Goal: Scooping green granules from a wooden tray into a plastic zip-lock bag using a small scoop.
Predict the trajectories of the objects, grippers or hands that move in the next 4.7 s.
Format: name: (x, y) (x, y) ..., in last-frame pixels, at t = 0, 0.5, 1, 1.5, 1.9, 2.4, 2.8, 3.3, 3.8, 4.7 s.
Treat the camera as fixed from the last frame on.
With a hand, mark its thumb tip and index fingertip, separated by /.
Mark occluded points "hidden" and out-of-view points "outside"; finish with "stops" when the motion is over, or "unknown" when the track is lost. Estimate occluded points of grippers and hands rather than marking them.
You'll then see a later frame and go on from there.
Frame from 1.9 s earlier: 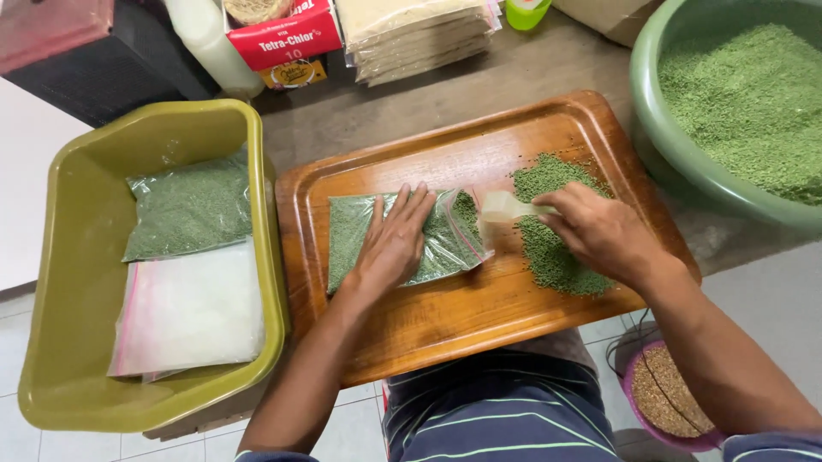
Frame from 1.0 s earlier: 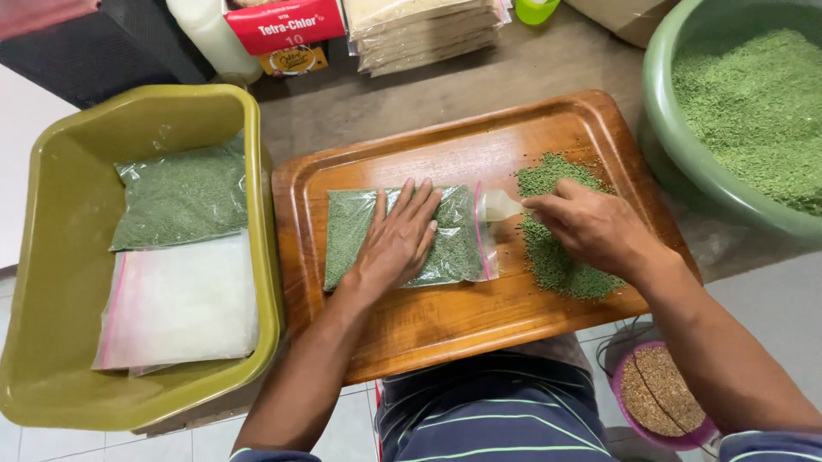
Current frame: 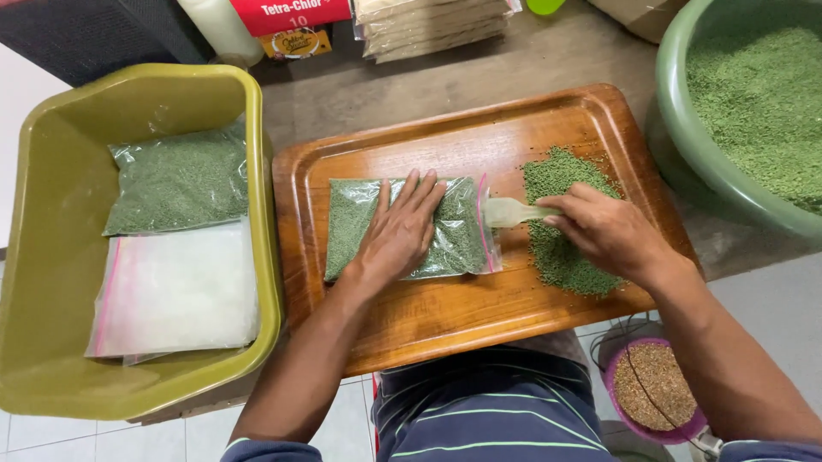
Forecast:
small translucent plastic scoop: (515, 213) (512, 225) (513, 234) (519, 220) (515, 211) (518, 215) (523, 208) (518, 205) (511, 196) (519, 207)
right hand: (550, 220)/(541, 203) (551, 224)/(539, 209) (549, 240)/(535, 220) (563, 222)/(546, 202) (551, 216)/(544, 200) (552, 216)/(547, 205) (560, 219)/(550, 197) (555, 218)/(547, 203) (540, 213)/(529, 189) (558, 219)/(542, 201)

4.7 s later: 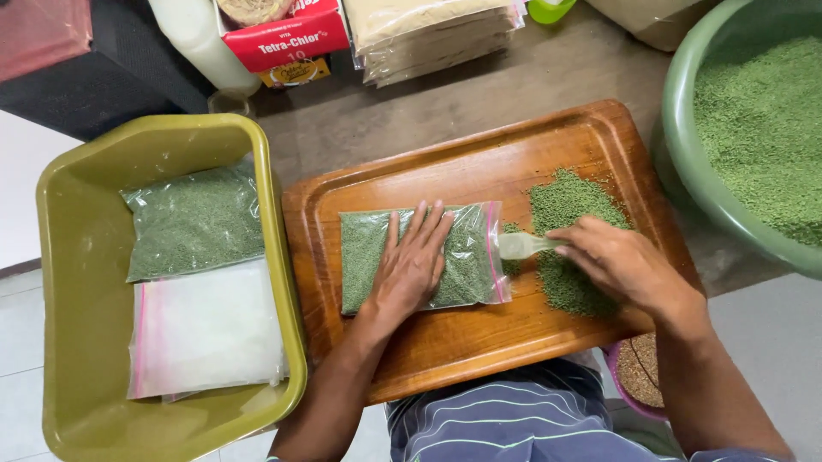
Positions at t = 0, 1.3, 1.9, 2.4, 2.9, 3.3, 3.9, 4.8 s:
small translucent plastic scoop: (527, 244) (537, 236) (529, 233) (529, 227) (546, 217) (582, 223) (557, 241) (588, 247)
right hand: (564, 257)/(549, 237) (575, 246)/(560, 225) (559, 238)/(552, 223) (563, 235)/(552, 215) (580, 228)/(572, 209) (621, 241)/(613, 220) (595, 249)/(582, 229) (631, 257)/(616, 240)

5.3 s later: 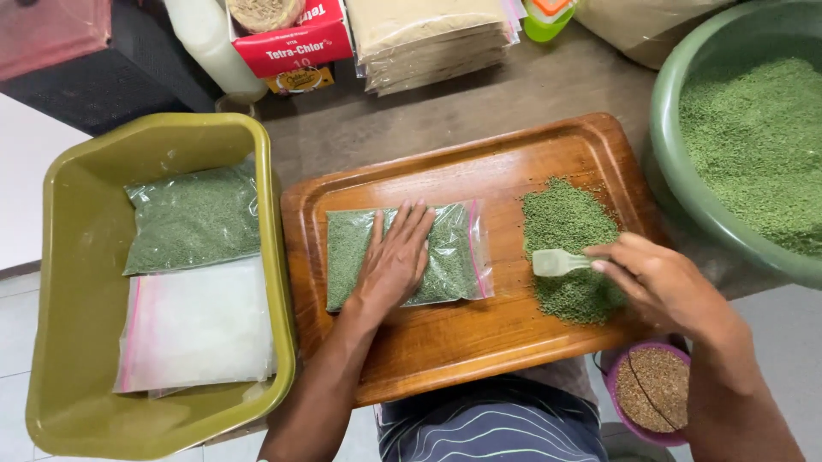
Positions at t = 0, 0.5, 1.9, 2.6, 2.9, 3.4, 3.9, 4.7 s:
small translucent plastic scoop: (561, 263) (606, 244) (580, 227) (501, 225) (501, 224) (491, 223) stops
left hand: (422, 246)/(432, 210) (420, 262)/(414, 223) (442, 260)/(433, 217) (432, 259)/(433, 223) (460, 234)/(452, 204) (456, 235)/(457, 212) (453, 233)/(455, 212) (448, 232)/(458, 213)
right hand: (600, 271)/(585, 256) (637, 269)/(630, 249) (613, 253)/(600, 239) (531, 237)/(526, 219) (528, 236)/(522, 219) (517, 231)/(513, 223) stops

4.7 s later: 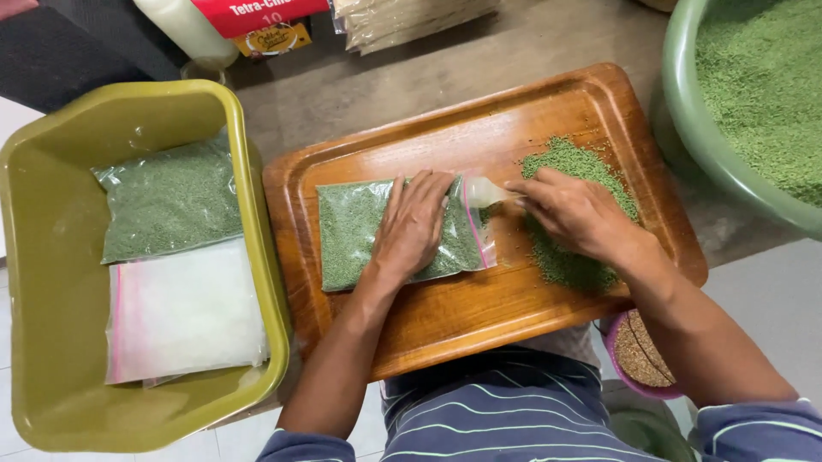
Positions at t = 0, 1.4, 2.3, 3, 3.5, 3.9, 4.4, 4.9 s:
small translucent plastic scoop: (489, 194) (502, 214) (507, 241) (508, 228) (512, 218) (510, 212) (510, 209) (520, 203)
left hand: (444, 201)/(453, 180) (439, 279)/(420, 177) (439, 283)/(421, 185) (438, 284)/(422, 186) (437, 283)/(421, 186) (474, 254)/(451, 182) (466, 247)/(445, 182) (462, 251)/(444, 180)
right hand: (520, 201)/(517, 192) (543, 224)/(524, 203) (548, 245)/(524, 226) (548, 238)/(527, 216) (553, 231)/(534, 207) (546, 218)/(536, 204) (546, 215)/(534, 202) (557, 215)/(544, 192)

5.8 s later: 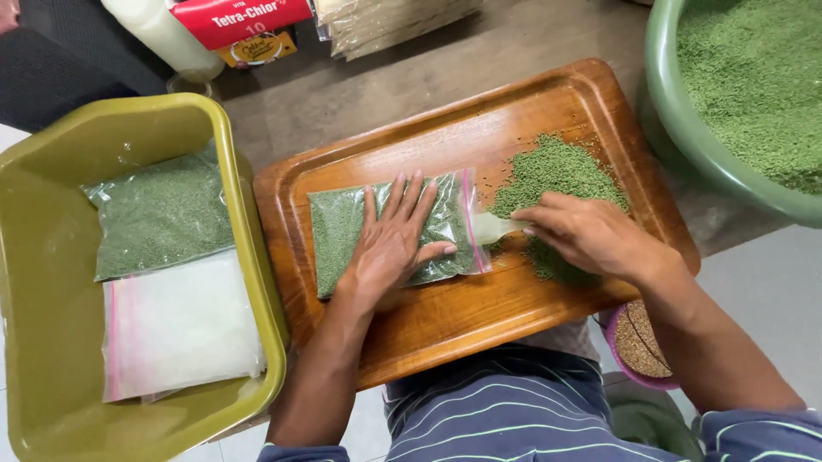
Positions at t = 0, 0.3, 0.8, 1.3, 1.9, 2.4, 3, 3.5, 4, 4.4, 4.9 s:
small translucent plastic scoop: (496, 227) (500, 225) (515, 223) (519, 173) (501, 197) (562, 203) (510, 199) (567, 208) (509, 233) (588, 209) (552, 224)
left hand: (460, 249)/(435, 185) (455, 251)/(434, 182) (454, 251)/(433, 183) (455, 251)/(433, 181) (477, 256)/(456, 186) (481, 280)/(507, 262) (469, 269)/(476, 258) (478, 280)/(465, 263) (472, 278)/(456, 265) (475, 277)/(464, 263) (475, 277)/(463, 263)
right hand: (532, 231)/(520, 217) (542, 229)/(521, 210) (559, 225)/(536, 205) (557, 186)/(548, 166) (539, 212)/(527, 203) (602, 222)/(592, 195) (542, 216)/(534, 194) (614, 225)/(597, 202) (551, 234)/(529, 214) (641, 222)/(616, 197) (600, 230)/(576, 211)

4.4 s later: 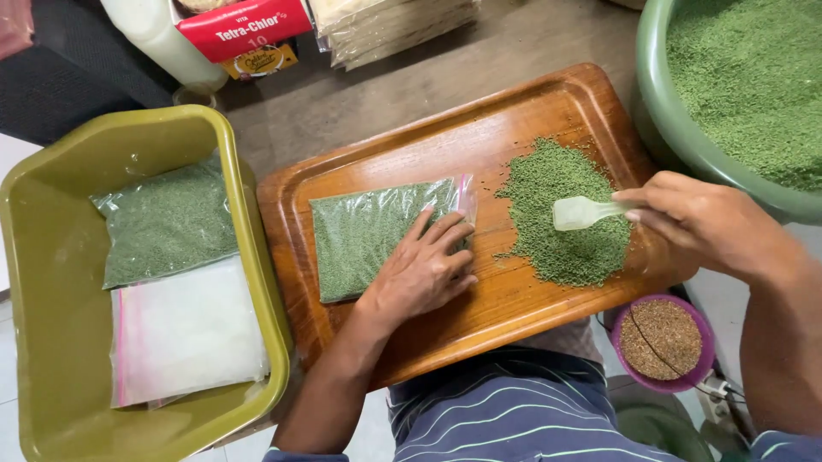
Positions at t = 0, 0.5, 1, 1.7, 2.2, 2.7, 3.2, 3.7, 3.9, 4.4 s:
small translucent plastic scoop: (584, 212) (549, 227) (532, 199) (557, 187) (538, 219) (541, 222) (540, 225) (539, 227) stops
left hand: (475, 280)/(463, 267) (475, 280)/(462, 267) (475, 277)/(464, 267) (443, 260)/(434, 216) (391, 277)/(351, 235) (377, 308)/(338, 271) (375, 315)/(340, 280) (372, 313)/(343, 276) (370, 314)/(342, 277) (384, 309)/(343, 272)
right hand: (637, 223)/(611, 199) (597, 232)/(572, 213) (572, 196)/(552, 178) (603, 202)/(589, 178) (583, 232)/(569, 211) (588, 235)/(573, 215) (586, 238)/(571, 220) (588, 243)/(571, 223) (588, 243)/(573, 223) (592, 246)/(576, 227)

